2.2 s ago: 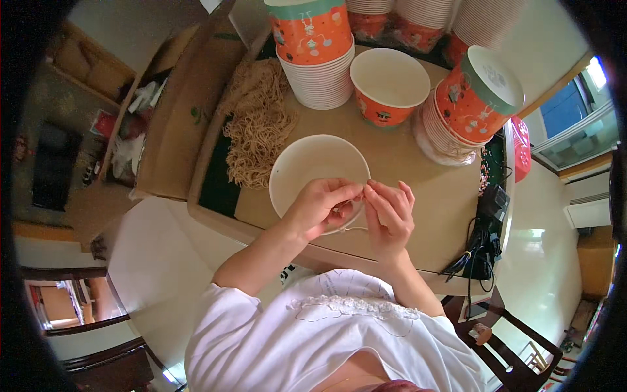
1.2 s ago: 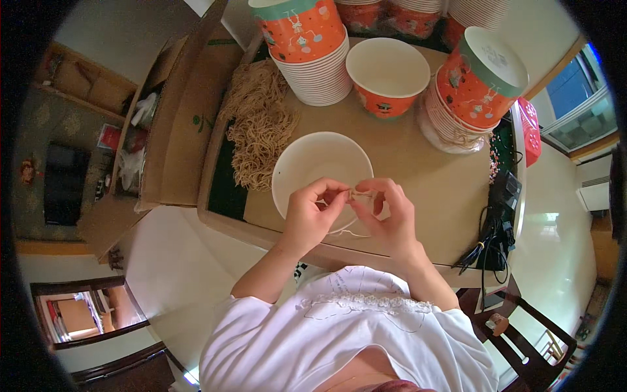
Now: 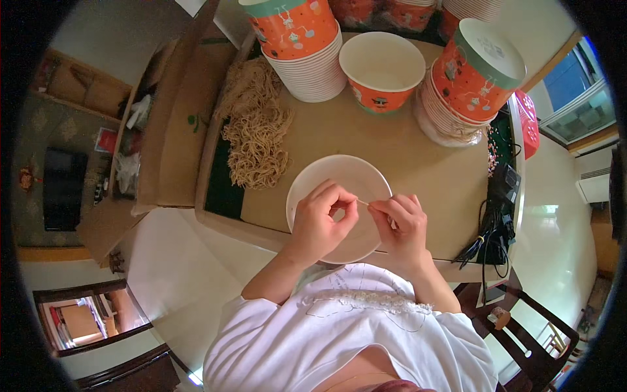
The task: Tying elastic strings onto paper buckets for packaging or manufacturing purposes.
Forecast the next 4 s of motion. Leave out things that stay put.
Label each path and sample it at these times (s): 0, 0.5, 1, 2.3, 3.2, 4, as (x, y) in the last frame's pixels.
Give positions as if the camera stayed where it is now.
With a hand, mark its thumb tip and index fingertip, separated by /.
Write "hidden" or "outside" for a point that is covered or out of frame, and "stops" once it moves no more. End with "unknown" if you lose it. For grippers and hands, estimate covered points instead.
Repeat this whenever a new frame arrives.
orange paper bucket: (339, 201) (340, 198) (339, 202) (331, 188) (372, 208) (348, 190)
beige elastic string: (362, 203) (369, 203) (373, 198) (362, 218) (434, 208) (380, 211)
left hand: (353, 204)/(350, 204) (362, 206)/(362, 202) (358, 201)/(360, 194) (369, 196)/(371, 184) (325, 233)/(327, 229) (310, 174)/(323, 167)
right hand: (374, 210)/(376, 209) (374, 208)/(379, 204) (385, 207)/(389, 201) (359, 236)/(363, 224) (519, 162)/(507, 144) (428, 193)/(419, 194)

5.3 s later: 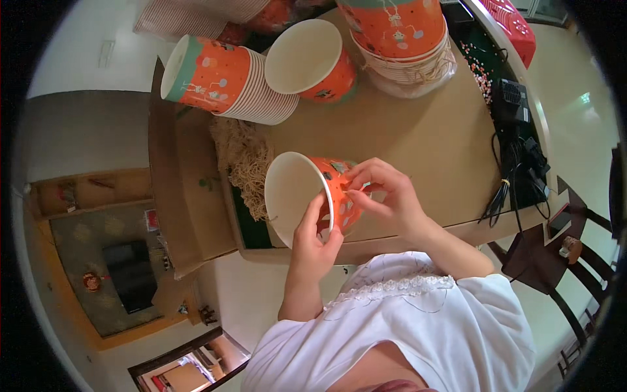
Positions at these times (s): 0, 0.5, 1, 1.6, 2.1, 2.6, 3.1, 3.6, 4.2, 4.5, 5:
orange paper bucket: (312, 198) (316, 197) (316, 203) (327, 201) (334, 199) (343, 196) (345, 195) (333, 188) (328, 184) (326, 179) (329, 174)
beige elastic string: (318, 220) (316, 227) (303, 231) (306, 214) (316, 213) (328, 209) (328, 208) (314, 210) (310, 199) (313, 191) (323, 187)
left hand: (338, 224)/(328, 187) (341, 233)/(336, 189) (349, 212)/(350, 203) (352, 195)/(350, 196) (371, 206)/(361, 193) (385, 216)/(379, 203) (390, 216)/(386, 206) (377, 209)/(370, 209) (360, 216)/(358, 213) (366, 212)/(361, 208) (373, 211)/(367, 206)
right hand: (355, 195)/(356, 189) (356, 198)/(359, 190) (363, 208)/(364, 198) (354, 199)/(356, 190) (371, 197)/(366, 190) (386, 196)/(382, 190) (387, 192)/(381, 187) (384, 191)/(381, 185) (377, 186)/(379, 183) (379, 188)/(380, 184) (374, 191)/(376, 187)

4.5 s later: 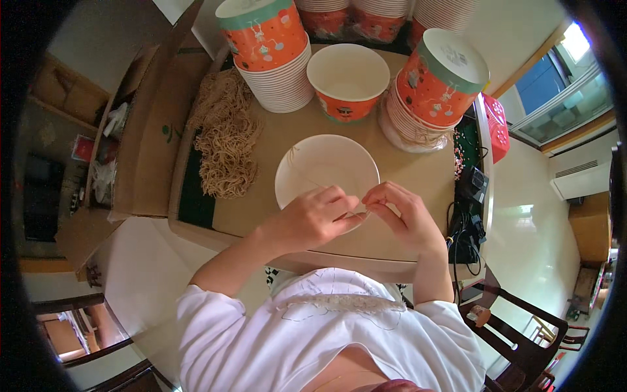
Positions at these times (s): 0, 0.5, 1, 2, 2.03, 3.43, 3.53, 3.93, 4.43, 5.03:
orange paper bucket: (326, 181) (329, 178) (319, 187) (309, 188) (308, 188) (309, 197) stops
beige elastic string: (309, 186) (318, 187) (346, 213) (285, 195) (284, 194) (319, 217) stops
left hand: (350, 223)/(348, 218) (357, 224)/(356, 218) (342, 200)/(346, 212) (328, 219)/(331, 217) (328, 220)/(331, 218) (312, 217)/(313, 210) (314, 217)/(313, 209) (318, 221)/(321, 214) (308, 219)/(312, 214) (313, 219)/(316, 214)
right hand: (372, 207)/(372, 203) (362, 208)/(364, 205) (351, 216)/(357, 211) (346, 225)/(346, 214) (343, 225)/(344, 215) (332, 226)/(336, 223) (333, 226)/(337, 222) (333, 226)/(337, 222) (328, 225)/(333, 220) (328, 228)/(333, 224)

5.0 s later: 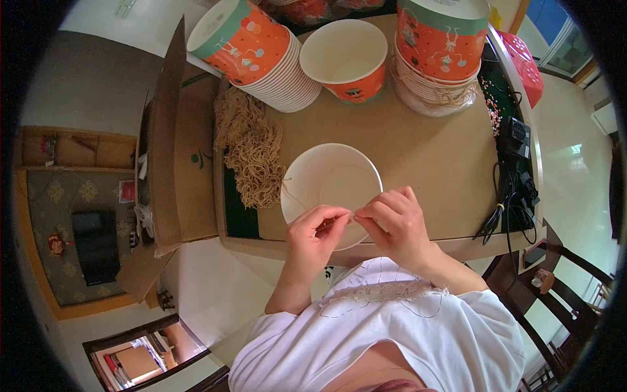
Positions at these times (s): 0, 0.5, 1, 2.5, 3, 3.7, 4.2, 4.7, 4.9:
orange paper bucket: (331, 194) (331, 194) (331, 193) (355, 208) (380, 219) outside (445, 22) stops
orange paper bucket: (345, 61) (345, 61) (345, 61) (345, 61) (345, 61) (345, 61) (336, 61) (369, 132) (371, 155)
beige elastic string: (352, 214) (352, 213) (352, 212) (329, 180) hidden hidden hidden hidden hidden
left hand: (344, 216)/(346, 210) (340, 213)/(340, 210) (344, 212)/(342, 209) (298, 186)/(302, 185) (337, 205)/(337, 200) outside (368, 30)/(366, 12) (377, 180)/(380, 169) (319, 198)/(314, 189)
right hand: (360, 222)/(363, 217) (360, 220)/(363, 217) (361, 222)/(362, 215) (386, 170)/(391, 167) (390, 174)/(392, 181) unknown

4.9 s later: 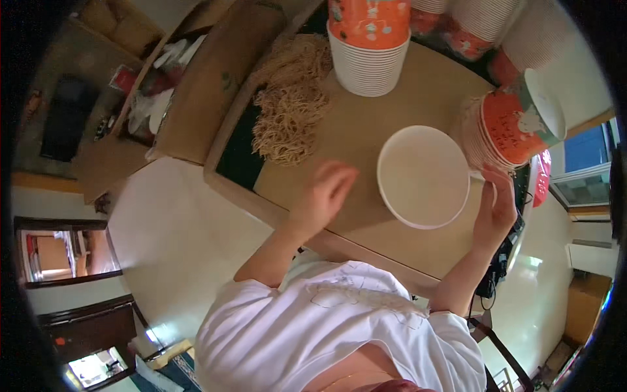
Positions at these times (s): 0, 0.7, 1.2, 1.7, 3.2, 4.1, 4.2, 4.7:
beige elastic string: hidden hidden (248, 111) (400, 257) (436, 244) (435, 249) (436, 249) (439, 231)
left hand: (350, 184)/(352, 174) (274, 105)/(272, 102) (259, 59)/(261, 57) (370, 247)/(369, 242) (405, 219)/(400, 219) (411, 229)/(405, 227) (411, 229)/(406, 227) (433, 228)/(440, 213)
right hand: (488, 184)/(487, 175) (491, 215)/(487, 209) (462, 234)/(457, 227) (424, 272)/(429, 268) (419, 241)/(424, 237) (413, 239)/(418, 231) (414, 238)/(419, 231) (447, 232)/(448, 231)

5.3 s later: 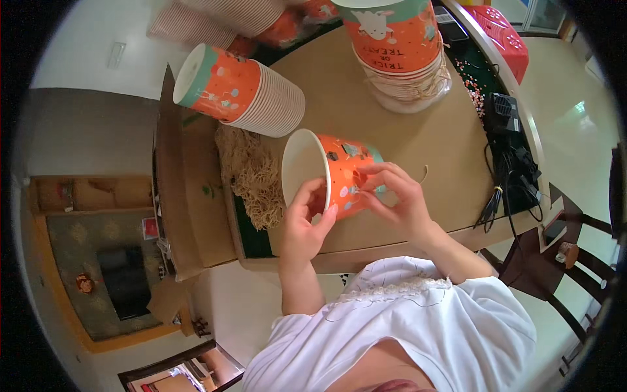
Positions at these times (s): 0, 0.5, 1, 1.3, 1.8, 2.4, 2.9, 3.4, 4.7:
orange paper bucket: (328, 176) (322, 184) (329, 182) (331, 182) (330, 192) (346, 190) (323, 190) (318, 179) (313, 167)
beige elastic string: (419, 181) (412, 193) (396, 206) (388, 188) (388, 193) (398, 214) (368, 230) (354, 235) (332, 238)
left hand: (335, 204)/(328, 177) (339, 207)/(327, 186) (365, 205)/(353, 182) (363, 210)/(356, 182) (363, 209)/(364, 189) (366, 185)/(371, 188) (356, 190)/(356, 187) (354, 205)/(351, 195) (343, 203)/(338, 200)
right hand: (364, 198)/(369, 190) (357, 210)/(362, 204) (372, 204)/(376, 197) (375, 191)/(379, 184) (375, 198)/(378, 187) (369, 259)/(361, 253) (364, 189)/(362, 178) (360, 180)/(357, 176) (358, 190)/(351, 187)

